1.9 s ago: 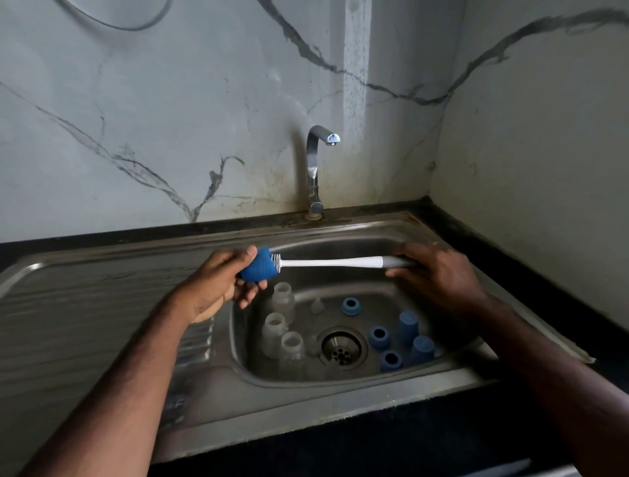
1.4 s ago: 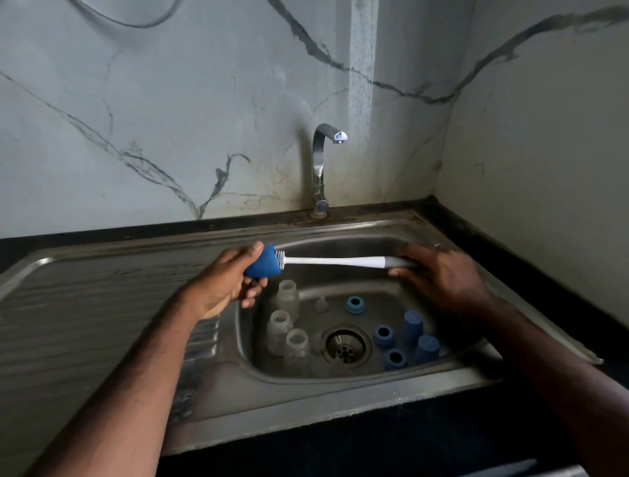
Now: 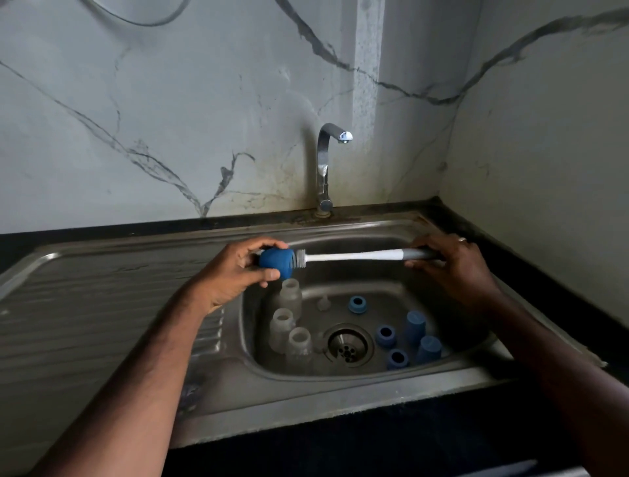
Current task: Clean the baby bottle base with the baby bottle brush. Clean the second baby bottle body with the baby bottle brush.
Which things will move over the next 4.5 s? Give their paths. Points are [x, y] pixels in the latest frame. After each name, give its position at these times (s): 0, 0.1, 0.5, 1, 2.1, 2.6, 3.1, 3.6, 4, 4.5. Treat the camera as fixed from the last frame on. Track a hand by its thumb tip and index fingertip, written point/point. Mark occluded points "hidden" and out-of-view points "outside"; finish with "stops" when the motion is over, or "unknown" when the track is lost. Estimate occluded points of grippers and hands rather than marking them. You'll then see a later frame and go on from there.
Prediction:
white and grey bottle brush: [362, 256] [361, 258] [356, 259] [357, 265] [376, 253] [428, 236] [421, 247] [410, 253] [379, 266] [368, 281]
dark blue bottle cap: [276, 263] [272, 263] [274, 260] [268, 253] [277, 257] [365, 273] [392, 288] [388, 296] stops
left hand: [276, 279]/[284, 251] [275, 278]/[283, 250] [276, 275]/[283, 246] [272, 271]/[276, 239] [279, 270]/[281, 242] [362, 290]/[370, 264] [389, 295]/[390, 274] [357, 290]/[359, 275] [274, 301]/[292, 297] [283, 330]/[285, 309]
right hand: [409, 265]/[408, 247] [407, 267]/[406, 248] [403, 269]/[400, 252] [403, 271]/[402, 255] [424, 264]/[424, 247] [459, 249]/[469, 248] [453, 253]/[464, 256] [438, 257]/[454, 256] [416, 275]/[424, 267] [407, 284]/[415, 279]

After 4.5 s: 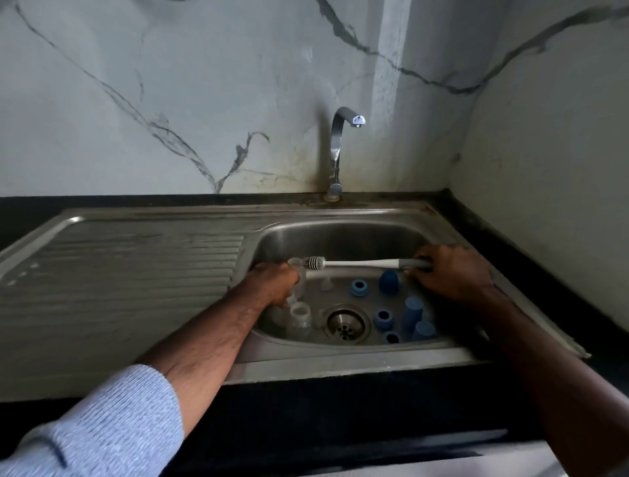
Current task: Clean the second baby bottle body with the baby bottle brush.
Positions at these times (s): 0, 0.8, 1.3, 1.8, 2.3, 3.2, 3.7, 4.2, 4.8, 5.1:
white and grey bottle brush: [370, 264] [369, 224] [357, 242] [361, 247] [364, 233] [355, 234] [358, 234] stops
clear baby bottle with cartoon print: [280, 307] [264, 222] [285, 242] [300, 244] [283, 228] [288, 219] [290, 213] [288, 211] [288, 227] [291, 223]
left hand: [285, 304]/[288, 285] [272, 212]/[261, 202] [303, 262]/[304, 234] [323, 267]/[320, 236] [272, 201]/[282, 229] [287, 220]/[282, 205] [290, 221]/[285, 198] [289, 216]/[282, 197] [278, 204]/[283, 221] [290, 238]/[292, 211]
right hand: [407, 269]/[415, 265] [413, 247]/[417, 235] [407, 255]/[407, 236] [402, 254]/[401, 236] [411, 252]/[413, 229] [391, 247]/[392, 231] [388, 249]/[391, 242] [391, 247]/[396, 245] [400, 242]/[400, 229] [397, 244]/[396, 223]

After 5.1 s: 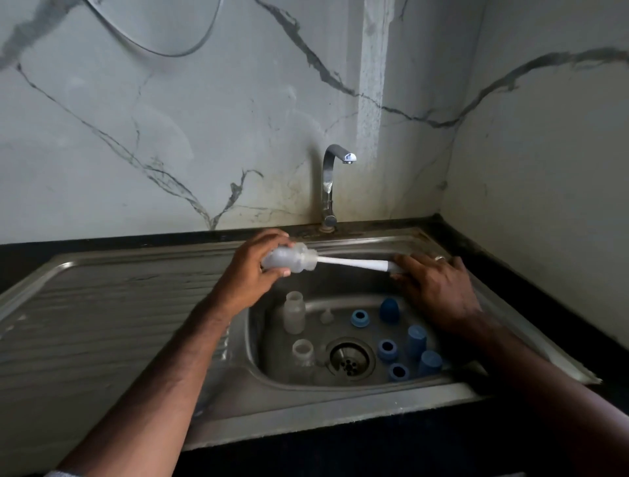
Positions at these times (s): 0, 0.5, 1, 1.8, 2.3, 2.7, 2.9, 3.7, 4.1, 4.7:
white and grey bottle brush: [358, 263] [354, 265] [361, 265] [337, 253] [336, 259] [330, 265] [330, 260] [345, 259] [329, 263] [349, 249]
clear baby bottle with cartoon print: [289, 259] [280, 252] [266, 266] [256, 247] [260, 267] [261, 270] [261, 248] [270, 250] [254, 242] [230, 241]
left hand: [289, 274]/[290, 247] [285, 266]/[280, 237] [265, 244]/[265, 254] [250, 242]/[254, 234] [252, 241]/[265, 263] [253, 246]/[261, 263] [262, 251]/[257, 233] [266, 249]/[260, 221] [255, 251]/[245, 220] [214, 220]/[222, 229]
right hand: [396, 275]/[393, 254] [391, 278]/[390, 271] [409, 274]/[408, 257] [379, 266]/[379, 254] [379, 268]/[376, 247] [364, 271]/[365, 253] [362, 272]/[363, 253] [380, 270]/[378, 249] [359, 280]/[360, 276] [400, 258]/[399, 246]

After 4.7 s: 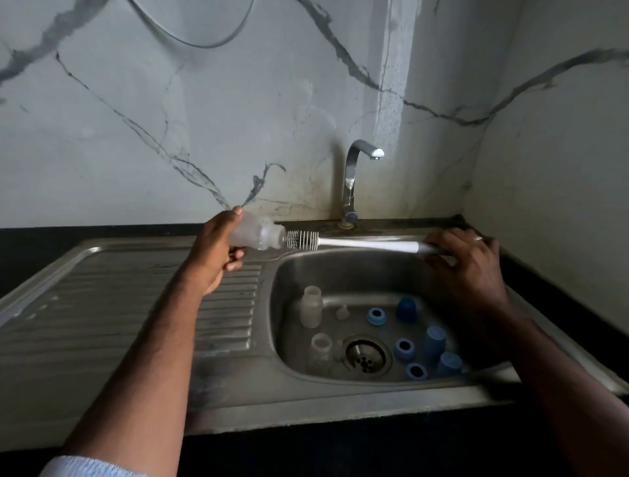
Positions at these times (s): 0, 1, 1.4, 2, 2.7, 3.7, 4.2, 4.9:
white and grey bottle brush: [374, 245] [360, 255] [354, 246] [344, 252] [349, 251] [349, 256] [352, 264] [373, 254]
clear baby bottle with cartoon print: [255, 232] [271, 243] [268, 230] [260, 243] [273, 229] [282, 230] [281, 247] [269, 254]
left hand: [242, 211]/[249, 220] [259, 222]/[269, 232] [254, 219]/[261, 218] [244, 211]/[257, 235] [264, 222]/[263, 215] [285, 231]/[279, 215] [277, 225]/[282, 232] [269, 239]/[275, 250]
right hand: [426, 256]/[425, 245] [404, 271]/[402, 255] [399, 264]/[399, 248] [391, 266]/[391, 249] [385, 272]/[382, 257] [375, 274]/[375, 263] [387, 283]/[385, 268] [419, 265]/[415, 247]

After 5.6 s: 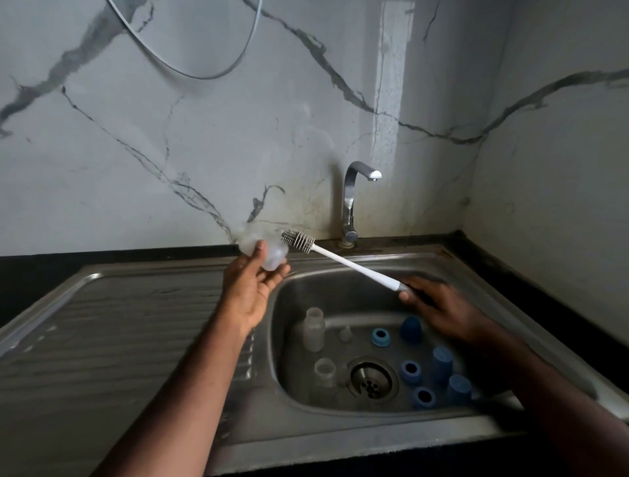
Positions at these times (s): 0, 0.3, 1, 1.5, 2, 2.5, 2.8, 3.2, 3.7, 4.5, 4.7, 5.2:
white and grey bottle brush: [362, 269] [357, 263] [356, 264] [355, 269] [360, 266] [357, 260] [352, 261] [356, 271] [347, 267] [347, 270] [355, 274] [347, 272]
clear baby bottle with cartoon print: [263, 248] [280, 249] [288, 263] [283, 267] [274, 267] [282, 254] [281, 249] [264, 247] [290, 257] [275, 252] [280, 256] [298, 262]
left hand: [267, 245]/[272, 245] [281, 250]/[287, 249] [289, 253]/[297, 257] [293, 263]/[286, 270] [278, 285]/[272, 249] [273, 249]/[292, 254] [279, 243]/[286, 246] [266, 241]/[273, 241] [290, 251]/[296, 251] [281, 254]/[281, 249] [292, 257]/[290, 252] [296, 260]/[304, 253]
right hand: [401, 291]/[393, 280] [394, 289]/[388, 279] [397, 288]/[391, 274] [395, 291]/[394, 270] [401, 288]/[398, 269] [393, 287]/[391, 272] [389, 289]/[383, 279] [394, 293]/[387, 285] [378, 296]/[374, 297] [384, 294]/[377, 293] [389, 301]/[385, 303] [384, 297]/[378, 299]

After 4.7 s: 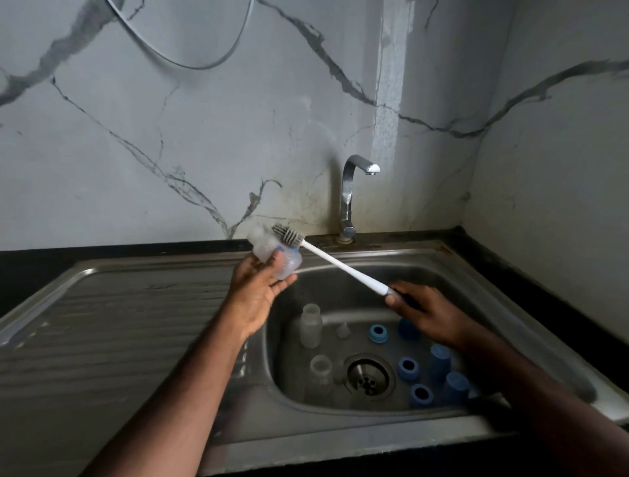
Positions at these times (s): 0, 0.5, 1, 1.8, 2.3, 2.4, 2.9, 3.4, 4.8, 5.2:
white and grey bottle brush: [351, 270] [343, 269] [357, 278] [355, 274] [358, 270] [352, 266] [352, 266] [364, 267] [357, 260] [365, 265]
clear baby bottle with cartoon print: [274, 252] [293, 258] [262, 253] [260, 252] [267, 252] [282, 258] [281, 254] [278, 254] [289, 254] [272, 246]
left hand: [286, 253]/[285, 248] [291, 256]/[299, 250] [275, 243]/[274, 242] [262, 246]/[269, 239] [283, 261]/[269, 243] [297, 276]/[275, 253] [293, 270]/[280, 259] [285, 270]/[277, 260] [296, 268]/[289, 252] [280, 261]/[271, 242]
right hand: [386, 298]/[381, 301] [380, 294]/[374, 296] [395, 299]/[387, 302] [390, 297]/[383, 297] [393, 297]/[387, 304] [386, 296]/[383, 303] [389, 294]/[382, 292] [401, 291]/[394, 283] [396, 289]/[386, 284] [403, 287]/[392, 288]

